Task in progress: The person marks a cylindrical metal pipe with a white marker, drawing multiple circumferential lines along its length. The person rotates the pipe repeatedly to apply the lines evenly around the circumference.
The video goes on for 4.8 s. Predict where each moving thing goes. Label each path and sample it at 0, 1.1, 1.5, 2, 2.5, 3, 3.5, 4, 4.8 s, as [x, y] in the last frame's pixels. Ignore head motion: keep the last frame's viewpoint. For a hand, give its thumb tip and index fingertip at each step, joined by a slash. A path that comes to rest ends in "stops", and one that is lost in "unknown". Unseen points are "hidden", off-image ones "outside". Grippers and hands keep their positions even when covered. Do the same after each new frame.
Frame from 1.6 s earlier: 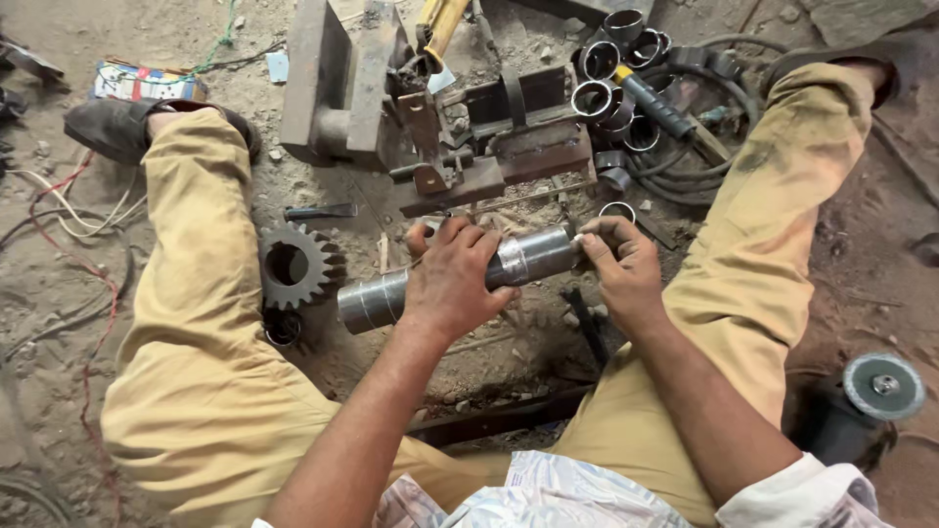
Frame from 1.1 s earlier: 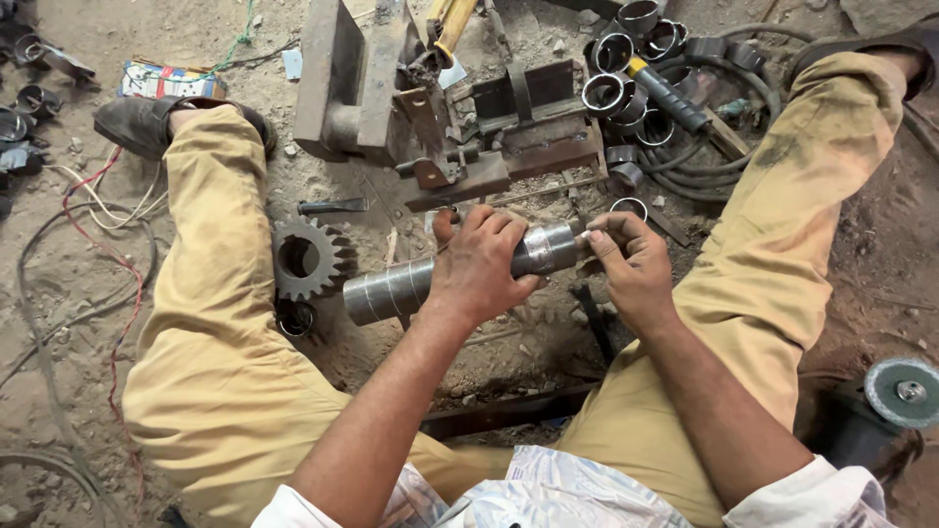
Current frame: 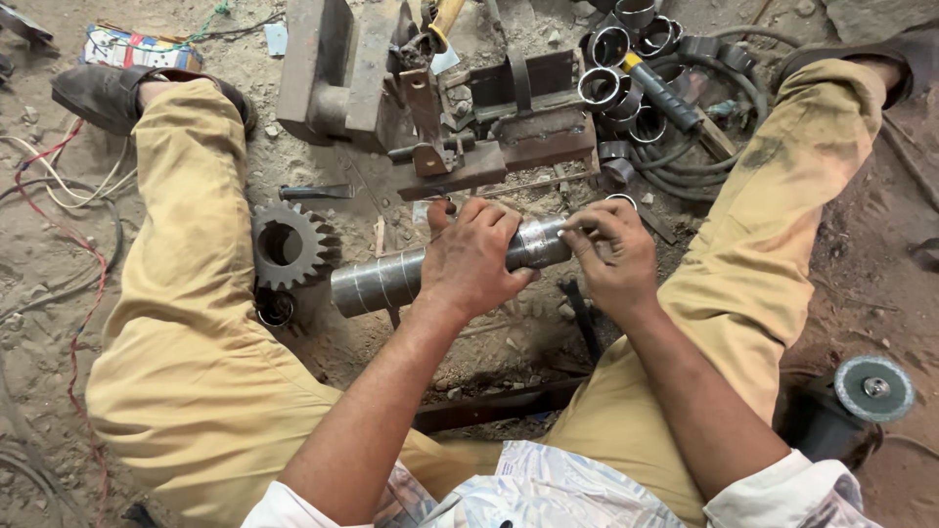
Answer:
left hand: [529, 281]/[514, 221] [534, 281]/[513, 221] [525, 278]/[512, 219] [523, 280]/[512, 223] [539, 271]/[533, 214] stops
right hand: [570, 232]/[571, 225] [551, 232]/[547, 219] [580, 234]/[578, 228] [580, 231]/[574, 229] [580, 227]/[575, 226] [581, 225]/[576, 224] [582, 226]/[575, 223] [581, 226]/[574, 225] [578, 241]/[572, 238]

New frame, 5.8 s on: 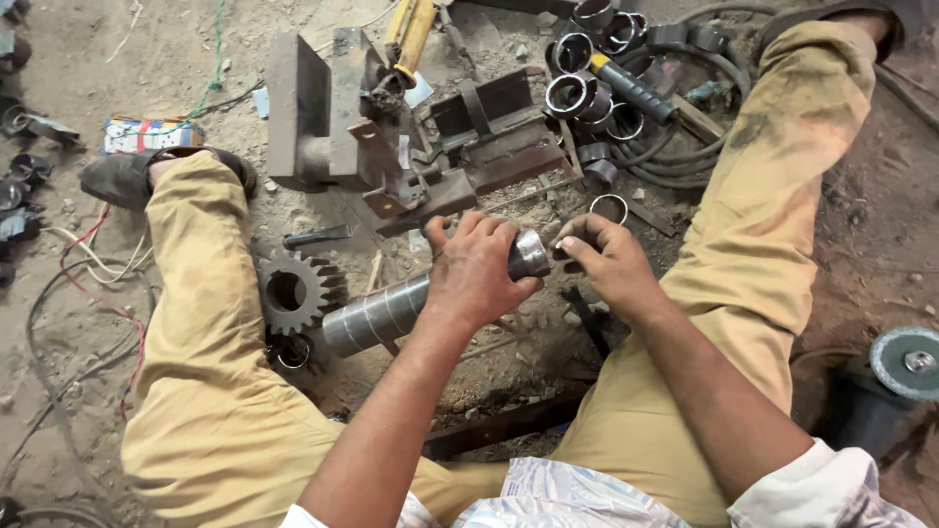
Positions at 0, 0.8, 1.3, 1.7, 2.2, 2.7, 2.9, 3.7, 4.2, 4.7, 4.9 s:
small white chalk marker: [559, 243] [555, 243] [557, 244] [568, 231] [530, 252] [506, 250] [507, 248] [516, 269] [528, 252] [513, 256] [513, 255]
left hand: [536, 288]/[515, 230] [492, 304]/[475, 241] [500, 308]/[474, 239] [499, 305]/[476, 244] [494, 302]/[474, 247] [500, 304]/[479, 242] [501, 303]/[478, 243] [498, 300]/[480, 243] [496, 305]/[472, 239] [380, 356]/[337, 279] [365, 356]/[334, 299]
right hand: [568, 239]/[560, 239] [560, 241]/[555, 238] [562, 240]/[557, 237] [576, 227]/[572, 223] [539, 252]/[537, 243] [513, 252]/[508, 245] [512, 250]/[508, 239] [525, 275]/[521, 267] [532, 253]/[533, 245] [521, 258]/[518, 249] [521, 257]/[517, 248]

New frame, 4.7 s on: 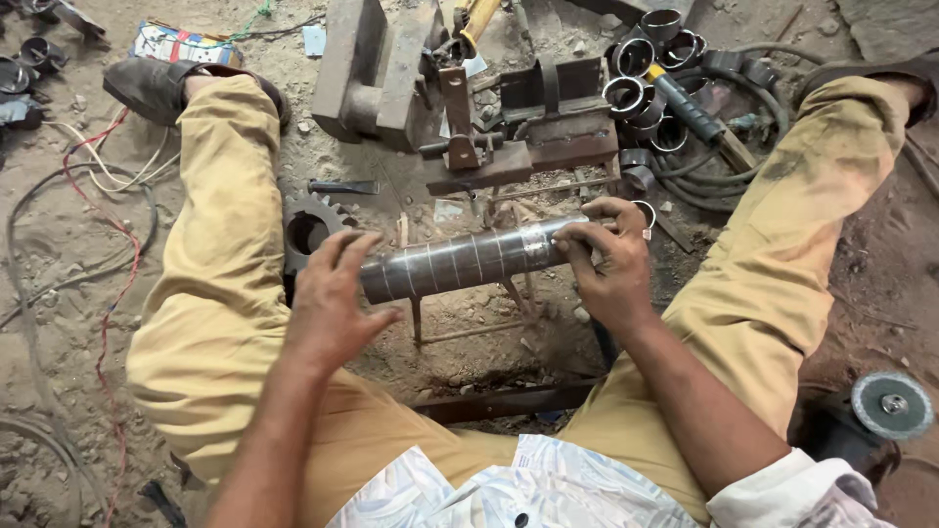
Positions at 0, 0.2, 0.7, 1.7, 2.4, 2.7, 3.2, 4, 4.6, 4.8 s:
small white chalk marker: [556, 242] [556, 241] [559, 239] [559, 236] [581, 229] stops
left hand: [405, 318]/[377, 232] [389, 315]/[367, 252] [387, 310]/[369, 250] [381, 278]/[375, 247] [390, 303]/[379, 247] [416, 307]/[374, 233] [527, 287]/[516, 215] [527, 292]/[518, 233] [523, 283]/[518, 228] [523, 283]/[521, 225]
right hand: [563, 246]/[563, 237] [563, 245]/[562, 236] [564, 240]/[566, 229] [562, 234]/[563, 222] [588, 228]/[588, 221] stops

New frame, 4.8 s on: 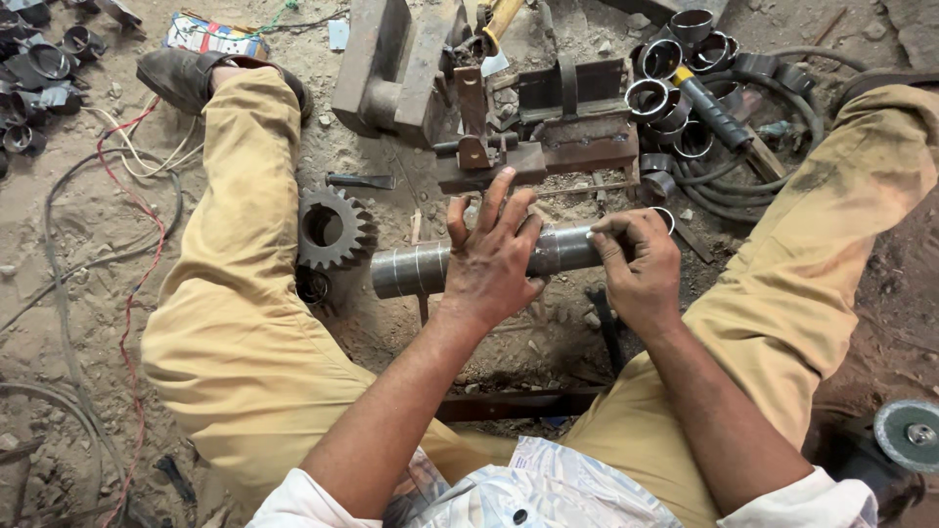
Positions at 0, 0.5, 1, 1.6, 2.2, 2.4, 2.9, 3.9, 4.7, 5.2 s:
small white chalk marker: [590, 235] [591, 233] [580, 235] [572, 226] [587, 213] [583, 211] [573, 221] [573, 241] stops
left hand: [532, 284]/[533, 226] [538, 289]/[537, 210] [425, 294]/[397, 230] [417, 307]/[392, 234] [552, 303]/[542, 222] [553, 291]/[543, 220] [556, 290]/[541, 222] [485, 307]/[451, 202] [401, 277]/[388, 240] [406, 304]/[389, 241]
right hand: [597, 233]/[600, 228] [597, 233]/[600, 225] [585, 235]/[587, 225] [580, 223]/[579, 214] [590, 212]/[598, 207] [589, 211]/[595, 204] [581, 222]/[583, 213] [579, 244]/[576, 232] [583, 239]/[580, 224] [582, 237]/[581, 227]

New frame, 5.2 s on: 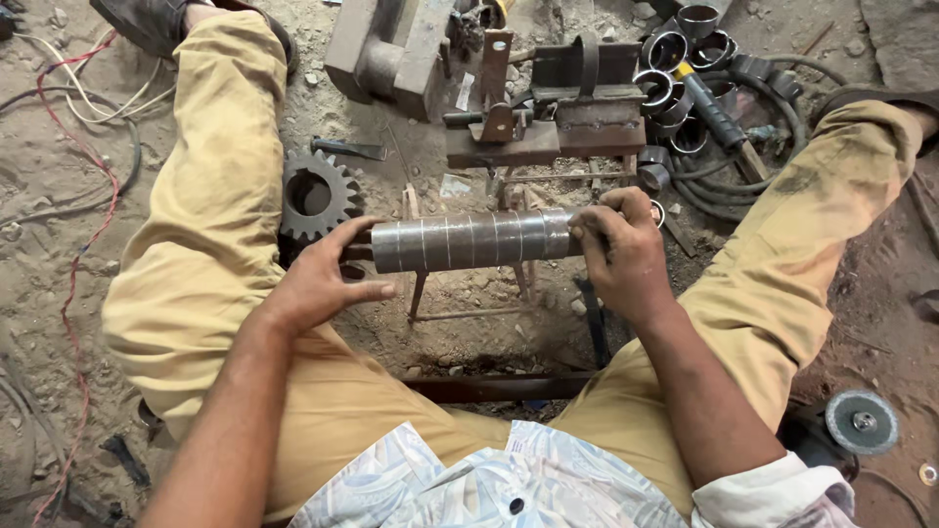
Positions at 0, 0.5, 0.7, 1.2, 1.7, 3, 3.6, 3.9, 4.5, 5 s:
small white chalk marker: [572, 229] [572, 229] [574, 228] [571, 232] [572, 233] [592, 230] [591, 235] [586, 231] stops
left hand: [393, 288]/[375, 221] [384, 243]/[390, 253] [389, 271]/[378, 223] [379, 238]/[383, 251] [390, 269]/[377, 224] [369, 225]/[369, 278] [531, 299]/[539, 209] [518, 267]/[527, 209] [560, 269]/[550, 219] [546, 272]/[548, 213]
right hand: [580, 229]/[580, 219] [582, 231]/[582, 219] [585, 231]/[584, 219] [582, 233]/[582, 223] [582, 234]/[581, 222] [600, 233]/[601, 228] [600, 235]/[596, 229] [595, 232]/[592, 227] [587, 233]/[586, 225] [587, 233]/[586, 226]

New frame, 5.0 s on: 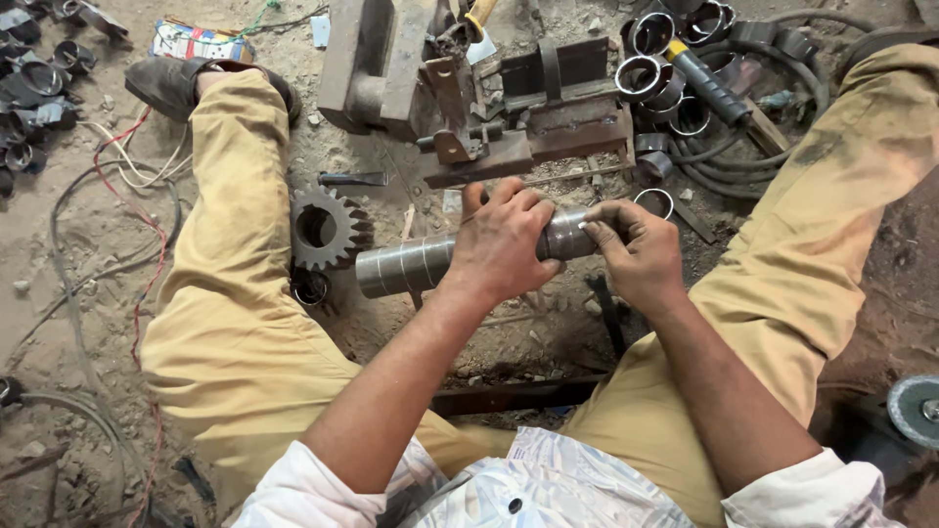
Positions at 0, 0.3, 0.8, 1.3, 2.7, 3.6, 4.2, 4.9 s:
left hand: [552, 270]/[547, 210] [549, 268]/[543, 211] [549, 272]/[543, 214] [559, 291]/[547, 202] [547, 273]/[540, 211] stops

